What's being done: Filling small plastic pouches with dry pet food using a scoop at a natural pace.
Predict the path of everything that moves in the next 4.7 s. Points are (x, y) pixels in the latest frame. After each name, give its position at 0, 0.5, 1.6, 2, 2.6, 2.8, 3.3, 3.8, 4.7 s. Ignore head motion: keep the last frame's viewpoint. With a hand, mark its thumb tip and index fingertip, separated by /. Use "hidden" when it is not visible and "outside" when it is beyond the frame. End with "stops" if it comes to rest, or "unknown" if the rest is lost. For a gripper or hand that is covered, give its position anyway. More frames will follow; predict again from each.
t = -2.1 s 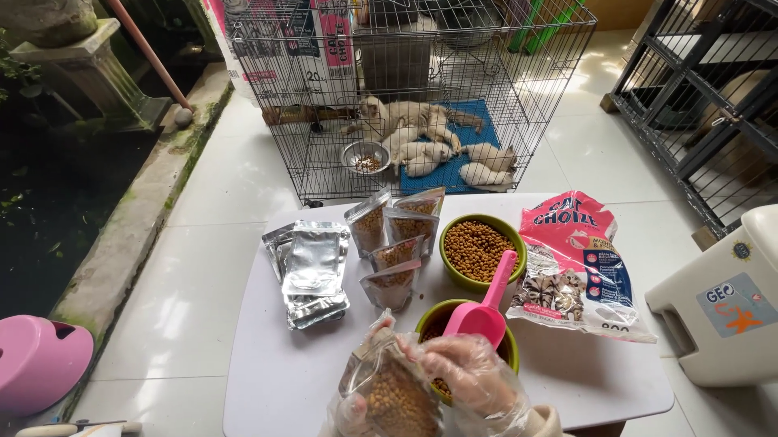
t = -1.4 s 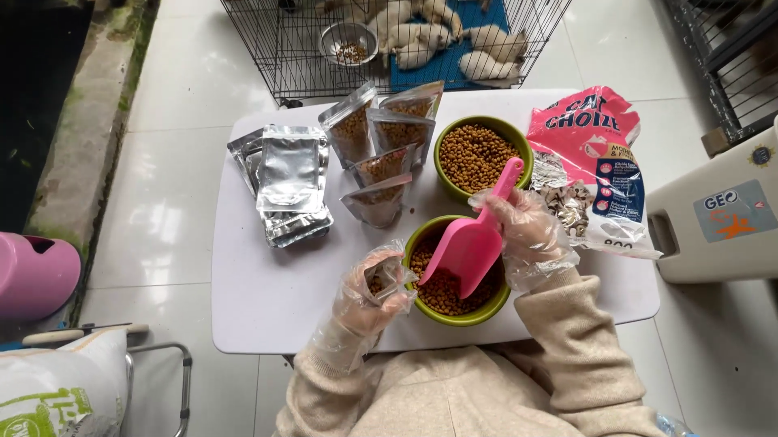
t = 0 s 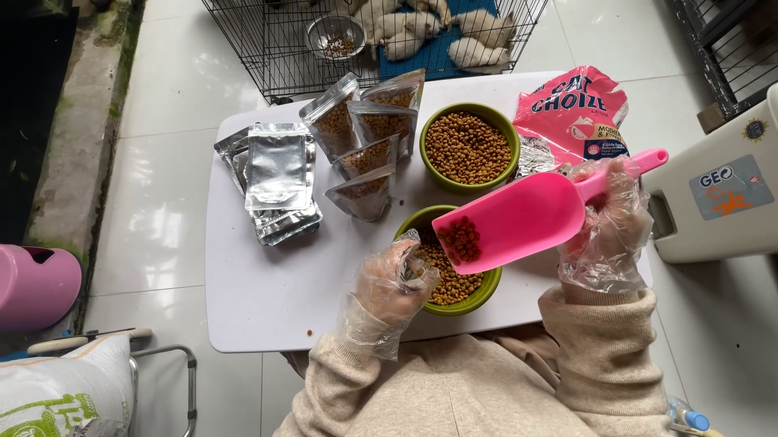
pink plastic scoop: (541, 211) (547, 213) (542, 226) (500, 227) (485, 222) stops
clear-front foil pouch of kibble: (411, 267) (417, 267) (418, 267) (349, 286) (338, 321) (371, 303) (427, 286) (432, 258) (446, 244)
left hand: (420, 262)/(419, 244) (437, 271)/(434, 252) (433, 273)/(432, 252) (367, 301)/(365, 244) (293, 333)/(338, 248) (337, 305)/(373, 231) (400, 290)/(435, 222) (431, 251)/(443, 220) (464, 251)/(448, 232)
right hand: (621, 159)/(597, 174) (630, 161)/(608, 174) (621, 188)/(603, 193) (553, 183)/(557, 188) (564, 191)/(589, 180) (502, 251)/(508, 225) (414, 304)/(408, 278) (405, 281)/(406, 255) (422, 265)/(431, 243)

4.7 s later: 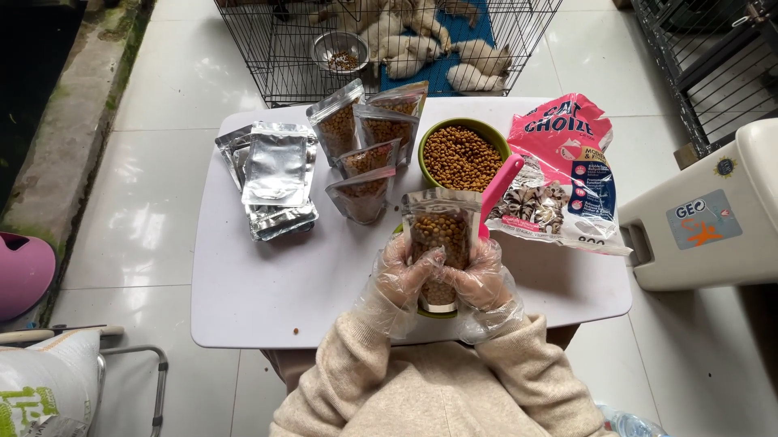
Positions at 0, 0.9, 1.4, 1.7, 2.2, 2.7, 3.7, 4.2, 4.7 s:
left hand: (458, 253)/(443, 234) (438, 244)/(430, 225) (446, 248)/(433, 224) (437, 256)/(435, 223) (427, 247)/(436, 222) (443, 250)/(442, 233) (420, 238)/(422, 234) (421, 240)/(419, 235) (420, 241)/(427, 235)
right hand: (416, 264)/(426, 244) (421, 274)/(430, 247) (419, 264)/(428, 229) (421, 257)/(432, 224) (432, 238)/(443, 223) (434, 248)/(435, 237) (440, 250)/(438, 241) (417, 266)/(425, 227) (421, 262)/(429, 235)

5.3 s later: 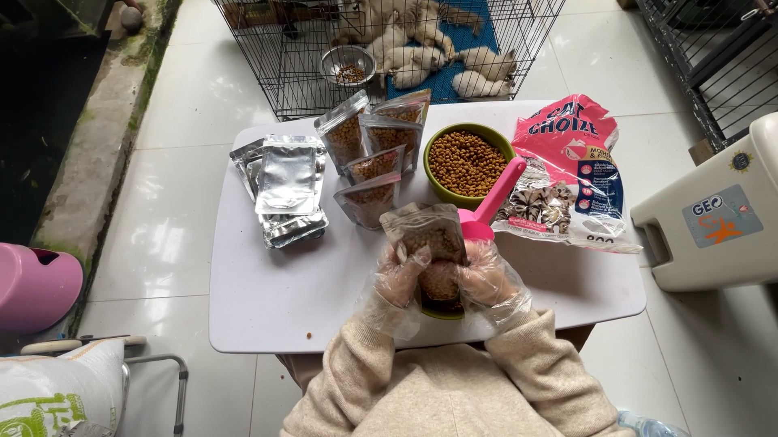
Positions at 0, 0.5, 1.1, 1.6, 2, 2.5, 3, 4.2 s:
clear-front foil pouch of kibble: (432, 250) (435, 252) (445, 251) (436, 246) (460, 233) (447, 232) (443, 230) (442, 254)
left hand: (421, 238)/(419, 223) (445, 240)/(433, 217) (475, 262)/(458, 241) (454, 261)/(443, 242) (453, 277)/(443, 252) (463, 270)/(448, 237) (450, 262)/(428, 228) (452, 266)/(439, 267)
right hand: (430, 265)/(429, 256) (422, 271)/(424, 247) (441, 246)/(442, 222) (418, 279)/(421, 256) (441, 257)/(445, 235) (435, 261)/(438, 235) (424, 284)/(427, 255) (426, 283)/(433, 264)

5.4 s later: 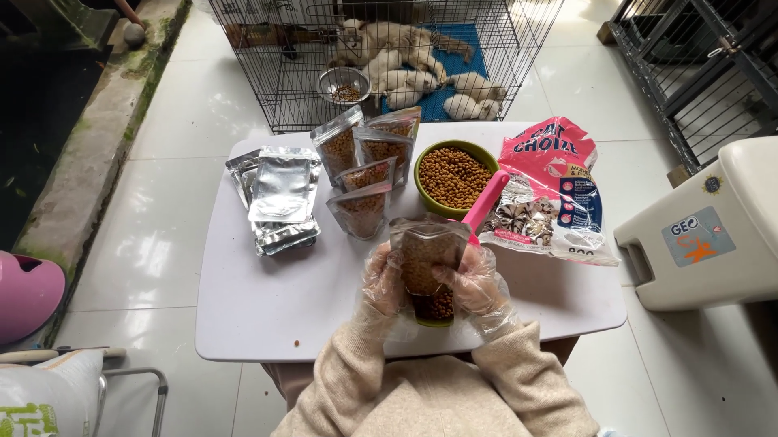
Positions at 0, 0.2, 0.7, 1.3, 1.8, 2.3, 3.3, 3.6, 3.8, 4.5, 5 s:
left hand: (409, 250)/(417, 240) (406, 239)/(415, 227) (410, 245)/(415, 233) (403, 245)/(420, 235) (418, 250)/(418, 249) (403, 243)/(408, 242) (437, 264)/(428, 246) (445, 275)/(438, 250) (422, 259)/(430, 239) (442, 256)/(437, 242) (436, 245)/(427, 221)
right hand: (415, 276)/(423, 242) (425, 279)/(429, 247) (421, 262)/(418, 235) (448, 250)/(425, 228) (456, 250)/(446, 247) (413, 298)/(414, 249) (422, 271)/(431, 247) (429, 253)/(437, 243) (421, 263)/(431, 241) (420, 255)/(421, 238) (423, 259)/(429, 237)

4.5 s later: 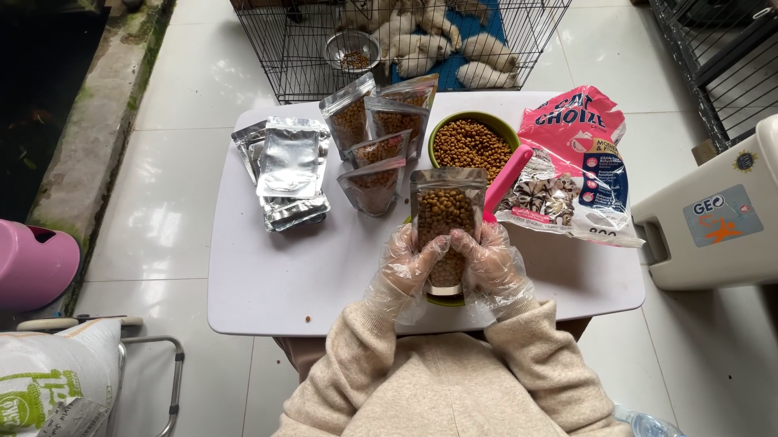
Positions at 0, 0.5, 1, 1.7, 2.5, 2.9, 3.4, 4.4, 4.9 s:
left hand: (461, 235)/(455, 221) (456, 224)/(445, 198) (456, 233)/(447, 206) (457, 236)/(452, 209) (455, 240)/(453, 214) (455, 242)/(455, 216) (450, 249)/(451, 221) (449, 258)/(446, 222) (446, 256)/(455, 217)
right hand: (438, 234)/(440, 217) (441, 238)/(447, 215) (443, 236)/(450, 210) (436, 247)/(442, 208) (415, 273)/(421, 224) (421, 268)/(430, 217) (460, 218)/(430, 214) (458, 250)/(440, 214) (453, 257)/(449, 209)

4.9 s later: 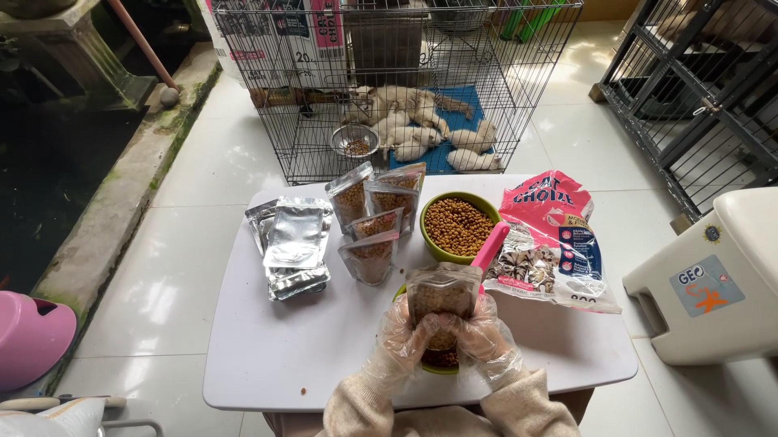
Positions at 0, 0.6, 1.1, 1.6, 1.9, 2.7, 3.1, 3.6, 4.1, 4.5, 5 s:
clear-front foil pouch of kibble: (441, 303) (444, 316) (443, 318) (444, 317) (443, 316) (440, 312) (437, 313) (439, 316) stops
left hand: (433, 313)/(442, 279) (432, 309)/(439, 285) (433, 309)/(435, 288) (427, 307)/(440, 285) (443, 300)/(445, 279) (465, 281)/(453, 272) (471, 280)/(463, 267) (457, 280)/(446, 274) (454, 293)/(447, 283) (449, 288)/(441, 277) (435, 301)/(442, 286)
right hand: (442, 316)/(438, 274) (442, 314)/(435, 280) (441, 313)/(437, 284) (463, 297)/(444, 283) (452, 294)/(447, 285) (456, 288)/(454, 288) (453, 288)/(453, 286) (448, 289)/(446, 283) (455, 292)/(455, 284) (450, 296)/(450, 287) (451, 300)/(449, 291)

